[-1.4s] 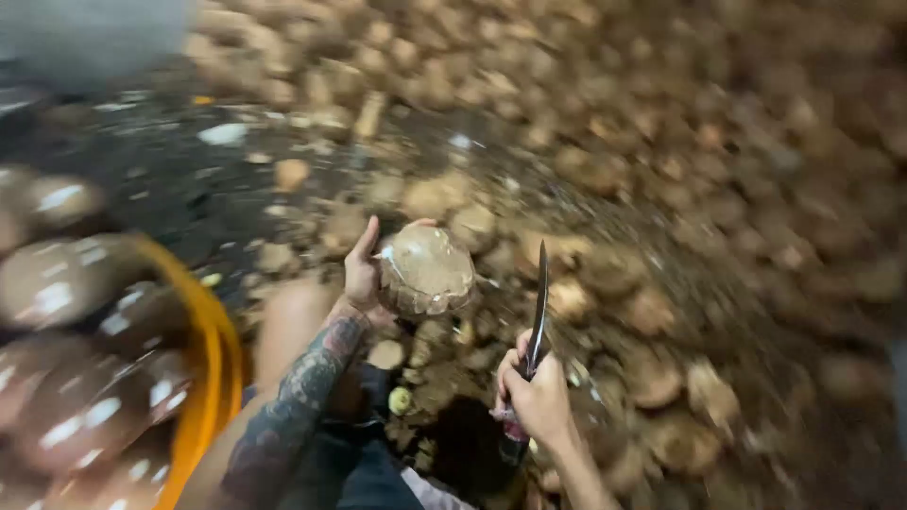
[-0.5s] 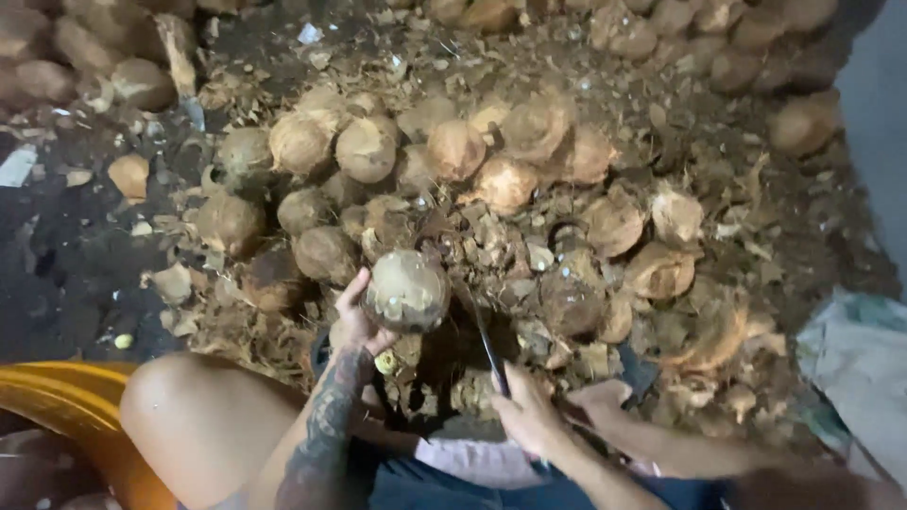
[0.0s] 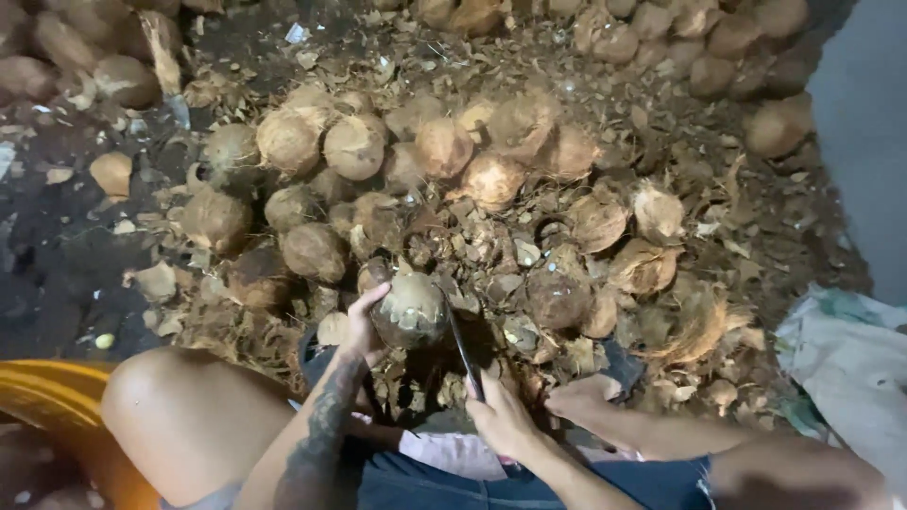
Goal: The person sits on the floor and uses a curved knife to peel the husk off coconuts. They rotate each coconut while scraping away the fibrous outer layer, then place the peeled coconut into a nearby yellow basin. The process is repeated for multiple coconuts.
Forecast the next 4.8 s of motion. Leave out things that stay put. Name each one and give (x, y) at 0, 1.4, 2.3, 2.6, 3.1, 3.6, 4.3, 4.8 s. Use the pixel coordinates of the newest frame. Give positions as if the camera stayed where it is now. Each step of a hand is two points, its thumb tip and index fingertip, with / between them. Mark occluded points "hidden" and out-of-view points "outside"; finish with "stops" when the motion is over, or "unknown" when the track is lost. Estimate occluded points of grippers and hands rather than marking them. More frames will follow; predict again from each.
smooth tan coconut, partly shelled: (411, 310) (408, 303) (420, 303) (422, 306) (424, 299) (429, 310) (411, 289) (413, 313)
curved knife with red and black handle: (469, 368) (461, 363) (470, 371) (467, 365) (503, 344) (491, 356) (527, 338) (482, 363)
left hand: (386, 287)/(404, 286) (376, 276)/(411, 277) (393, 285)/(421, 275) (399, 285)/(422, 281) (382, 288)/(419, 274) (402, 291)/(422, 285) (363, 272)/(413, 263) (392, 279)/(408, 284)
right hand: (473, 403)/(476, 399) (467, 395)/(458, 366) (486, 403)/(486, 370) (467, 412)/(475, 400) (482, 383)/(480, 360) (486, 376)/(489, 390) (504, 363)/(508, 348) (485, 393)/(489, 397)

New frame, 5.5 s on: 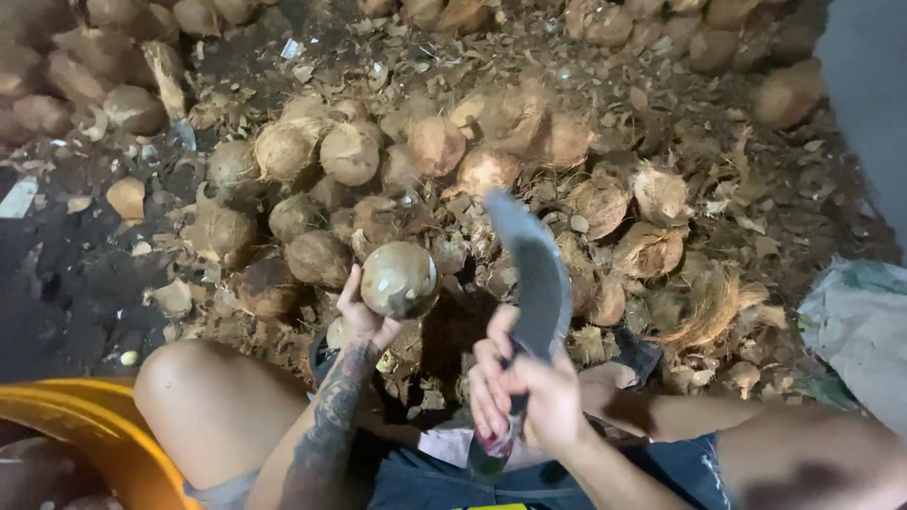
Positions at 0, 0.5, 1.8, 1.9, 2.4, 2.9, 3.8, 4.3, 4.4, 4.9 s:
smooth tan coconut, partly shelled: (400, 280) (416, 291) (415, 306) (421, 305) (424, 308) (410, 298) (420, 323) (423, 323) (423, 326) (419, 314)
curved knife with red and black handle: (536, 323) (482, 342) (550, 404) (470, 349) (534, 322) (495, 343) (474, 363) (502, 400) (469, 361) (489, 366)
left hand: (357, 265)/(405, 254) (381, 270)/(426, 268) (396, 271)/(424, 282) (403, 271)/(426, 285) (388, 278)/(424, 273) (370, 275)/(406, 269) (412, 284)/(425, 289) (413, 281)/(429, 303) (415, 281)/(429, 300) (409, 283)/(423, 286)
right hand: (494, 383)/(503, 364) (489, 370)/(484, 369) (576, 363)/(530, 381) (482, 379)/(473, 367) (496, 361)/(503, 350) (495, 375)/(493, 377) (499, 395)/(491, 384) (494, 397)/(486, 359) (501, 400)/(489, 367) (497, 395)/(505, 406)

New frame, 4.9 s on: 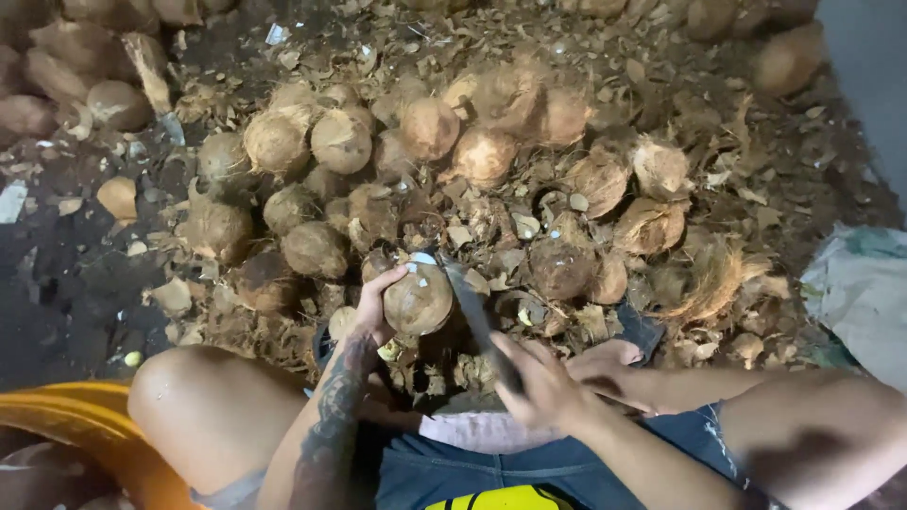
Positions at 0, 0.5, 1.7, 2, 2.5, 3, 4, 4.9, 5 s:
smooth tan coconut, partly shelled: (417, 299) (419, 289) (404, 273) (409, 283) (408, 285) (426, 309) (422, 289) (432, 289) (437, 281)
curved knife with red and black handle: (489, 347) (497, 333) (511, 314) (461, 336) (515, 307) (507, 320) (490, 315) (504, 312) (510, 300)
left hand: (405, 268)/(419, 271) (385, 275)/(418, 260) (358, 258)/(412, 250) (384, 260)/(409, 262) (377, 257)/(422, 269) (397, 266)/(425, 275) (389, 264)/(424, 266) (397, 260)/(431, 261) (407, 253)/(433, 251)
right hand: (499, 375)/(507, 386) (479, 370)/(483, 362) (481, 343)/(482, 348) (474, 365)/(465, 341) (503, 336)/(503, 332) (494, 354)/(498, 350) (478, 338)/(478, 340) (494, 323)/(493, 342) (500, 311)/(494, 329)

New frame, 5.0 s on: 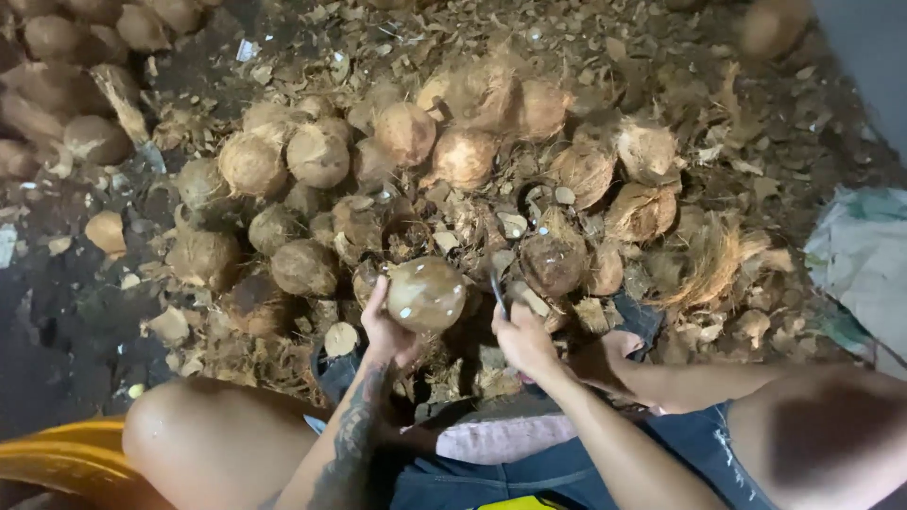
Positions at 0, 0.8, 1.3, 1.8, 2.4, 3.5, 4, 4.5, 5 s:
smooth tan coconut, partly shelled: (424, 295) (441, 188) stops
curved knife with red and black handle: (502, 305) (553, 268) (524, 248) (471, 317) (396, 360) (424, 343) (406, 340) (406, 336) (411, 334)
small broken coconut piece with white flesh: (411, 277) (411, 277) (407, 275) (403, 270) (402, 269) (408, 282) (404, 291) stops
left hand: (389, 270)/(417, 264) (458, 206)/(433, 164) (407, 295)/(390, 284) (393, 269)/(384, 263) (385, 232)/(399, 239) (406, 243)/(408, 266) (411, 267)/(408, 282) (408, 251)/(403, 273) (406, 263)/(402, 278)
right hand: (492, 317)/(489, 335) (522, 304)/(521, 301) (498, 305)/(487, 308) (468, 316)/(462, 316) (465, 338)/(447, 302) (455, 355)/(448, 329) (451, 362)/(442, 331) (455, 366)/(442, 337) (450, 369)/(439, 340)

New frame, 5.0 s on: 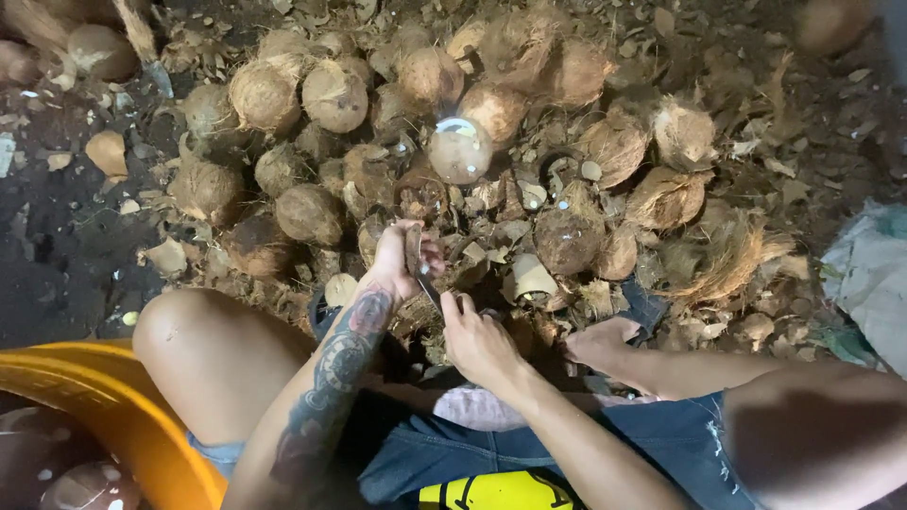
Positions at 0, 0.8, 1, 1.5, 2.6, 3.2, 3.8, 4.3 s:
smooth tan coconut, partly shelled: (459, 150) (459, 150) (459, 150) (459, 150) (457, 168) (460, 185) (463, 173) (441, 184)
curved knife with red and black handle: (432, 296) (511, 223) (513, 214) (465, 197) stops
small broken coconut piece with white flesh: (415, 252) (389, 235) (384, 232) (460, 216) (492, 154) (466, 169) hidden hidden
left hand: (422, 223)/(415, 238) (412, 230)/(408, 232) (398, 234)/(396, 224) (470, 219)/(460, 202) (481, 203)/(446, 132) (463, 233)/(438, 137) (478, 257)/(428, 118) (455, 214)/(422, 126)
right hand: (453, 337)/(446, 307) (514, 236)/(521, 227) (522, 233)/(527, 230) (493, 225)/(497, 206) (497, 162)/(502, 155) (478, 185)/(473, 181) (480, 203)/(510, 130) (481, 219)/(493, 167)

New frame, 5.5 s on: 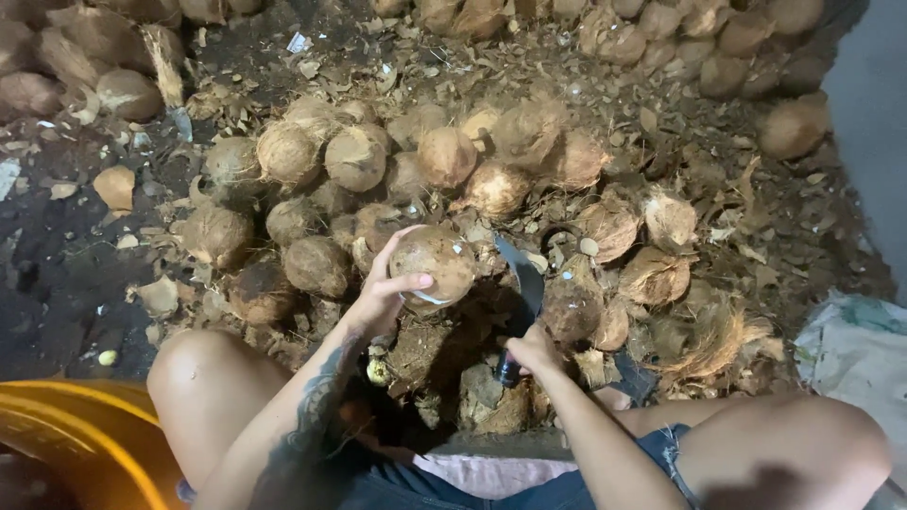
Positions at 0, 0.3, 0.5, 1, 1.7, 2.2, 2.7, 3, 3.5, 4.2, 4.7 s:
smooth tan coconut, partly shelled: (431, 266) (430, 272) (423, 268) (442, 272) (442, 281) (442, 281) (442, 277) (441, 287) (442, 274) (433, 270) (420, 265)
curved knife with red and black handle: (529, 300) (530, 298) (528, 298) (523, 305) (500, 321) (521, 321) (534, 325) (512, 352) (505, 354) (485, 357) (475, 347)
left hand: (433, 281)/(424, 224) (396, 255)/(427, 240) (397, 251)/(417, 229) (430, 253)/(434, 235) (431, 259)/(434, 250) (441, 277)/(436, 235) (420, 251)/(449, 243) (427, 247)/(447, 252) (418, 237)/(446, 243) (404, 227)/(439, 250) (391, 230)/(428, 243)
right hand: (511, 350)/(516, 345) (517, 341)/(519, 325) (515, 323)/(519, 309) (506, 338)/(501, 343) (494, 340)/(486, 329) (498, 354)/(494, 344) (506, 343)/(500, 347) (495, 374)/(498, 348) (493, 369)/(494, 353) (475, 364)/(483, 329) (482, 363)/(478, 343)

